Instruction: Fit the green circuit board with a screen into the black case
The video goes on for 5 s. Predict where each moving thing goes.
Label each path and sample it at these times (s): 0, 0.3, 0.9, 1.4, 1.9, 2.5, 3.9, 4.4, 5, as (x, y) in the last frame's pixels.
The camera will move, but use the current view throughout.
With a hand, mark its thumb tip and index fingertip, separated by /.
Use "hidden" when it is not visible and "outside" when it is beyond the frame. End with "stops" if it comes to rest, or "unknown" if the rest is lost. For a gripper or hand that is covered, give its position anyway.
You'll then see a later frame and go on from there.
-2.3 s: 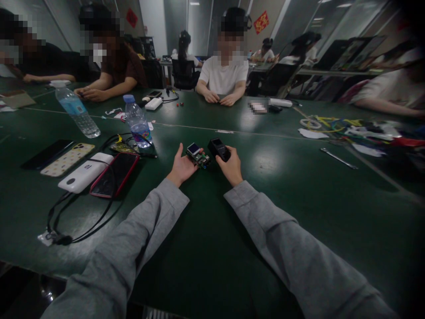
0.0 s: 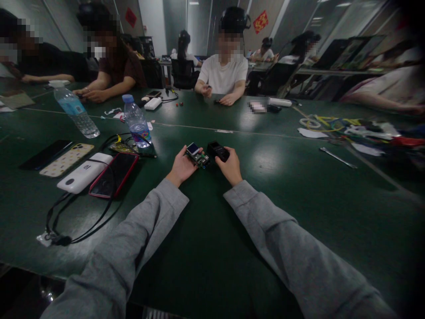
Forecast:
black case: (218, 152) (218, 152) (219, 151) (207, 150) (203, 155) (200, 155) (209, 153) stops
left hand: (187, 146)/(199, 146) (186, 146)/(198, 146) (185, 146)/(199, 146) (184, 146)/(199, 148) (185, 144)/(197, 150) (190, 143)/(200, 148) (205, 156)/(203, 148) stops
right hand: (217, 157)/(223, 147) (217, 157)/(223, 148) (218, 157)/(224, 148) (206, 159)/(215, 147) (202, 161)/(209, 149) (199, 164)/(205, 152) (212, 153)/(219, 153) stops

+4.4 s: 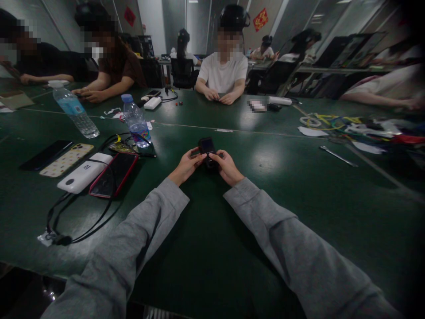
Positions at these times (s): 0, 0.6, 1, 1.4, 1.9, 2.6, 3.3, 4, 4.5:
black case: (208, 152) (207, 152) (203, 156) (202, 155) (202, 155) (220, 147) stops
left hand: (205, 156)/(201, 147) (204, 155)/(202, 148) (195, 145)/(204, 149) (192, 144)/(201, 148) (189, 142)/(197, 151) stops
right hand: (210, 154)/(218, 153) (210, 154)/(217, 155) (204, 158)/(210, 156) (200, 161)/(207, 153) (201, 163)/(205, 151) (220, 154)/(226, 144) stops

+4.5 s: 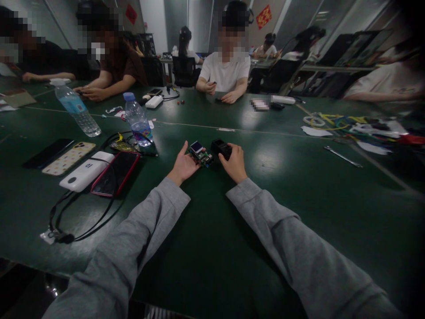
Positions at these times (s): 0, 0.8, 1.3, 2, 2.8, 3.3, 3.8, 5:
black case: (221, 149) (218, 143) (206, 148) (203, 151) (204, 156) (209, 151) (210, 151) (204, 157)
left hand: (187, 141)/(202, 146) (188, 142)/(202, 146) (190, 141)/(200, 149) (186, 141)/(196, 149) (196, 143)/(206, 147) (210, 156)/(205, 147) (211, 156)/(205, 147) (198, 146)/(203, 149)
right hand: (221, 155)/(227, 145) (218, 153)/(225, 138) (207, 160)/(212, 143) (206, 162)/(208, 146) (207, 158)/(212, 151) (215, 152)/(221, 151) (216, 152)/(221, 152) (205, 158)/(208, 153)

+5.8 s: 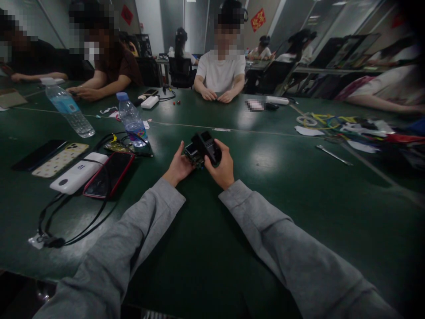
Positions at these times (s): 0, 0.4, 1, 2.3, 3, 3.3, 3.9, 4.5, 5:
black case: (207, 147) (213, 147) (211, 151) (211, 151) (211, 150) (219, 144) (202, 149) (197, 156) (198, 156)
right hand: (206, 157)/(215, 139) (214, 154)/(219, 142) (212, 157)/(215, 146) (213, 157)/(214, 146) (212, 157)/(214, 147) (217, 151)/(223, 139) (203, 159)/(207, 144) (196, 166)/(200, 148) (201, 158)/(203, 150)

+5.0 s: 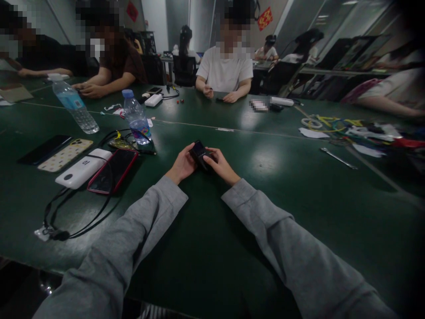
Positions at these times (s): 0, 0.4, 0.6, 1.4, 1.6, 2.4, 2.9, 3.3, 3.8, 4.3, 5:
black case: (201, 155) (203, 155) (203, 152) (202, 172) (198, 186) (193, 194) (191, 192) (189, 193) (191, 191) (225, 174) (223, 175)
left hand: (194, 144)/(199, 147) (198, 145)/(201, 148) (205, 152)/(204, 148) (205, 182)/(200, 168) (202, 198)/(196, 181) (185, 181)/(196, 186) (184, 180)/(192, 183) (182, 179)/(193, 184) (174, 176)/(194, 183) (173, 176)/(192, 179) (170, 179)/(186, 176)
right hand: (204, 157)/(206, 149) (206, 157)/(209, 150) (209, 154)/(213, 149) (208, 180)/(214, 170) (205, 196)/(211, 183) (196, 199)/(200, 187) (196, 193)/(198, 184) (195, 197)/(198, 185) (190, 204)/(198, 180) (225, 182)/(236, 166) (222, 183)/(231, 169)

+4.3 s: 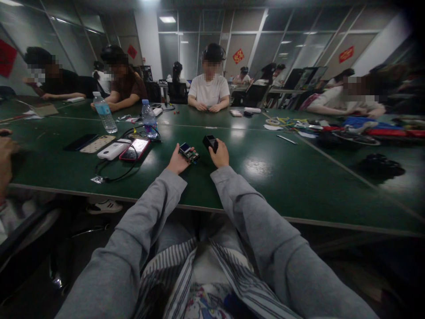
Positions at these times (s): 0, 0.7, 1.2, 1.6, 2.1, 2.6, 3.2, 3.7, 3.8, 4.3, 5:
black case: (211, 144) (210, 147) (210, 148) (211, 147) (210, 147) (210, 147) (210, 147) (210, 147) (210, 147) (208, 145) (191, 149)
right hand: (211, 147)/(216, 139) (210, 151)/(215, 143) (210, 153)/(215, 143) (210, 153)/(215, 143) (211, 153)/(216, 143) (210, 152)/(216, 144) (211, 152)/(216, 144) (211, 153)/(216, 144) (211, 153)/(216, 144) (209, 149)/(214, 143) (192, 157)/(196, 144)

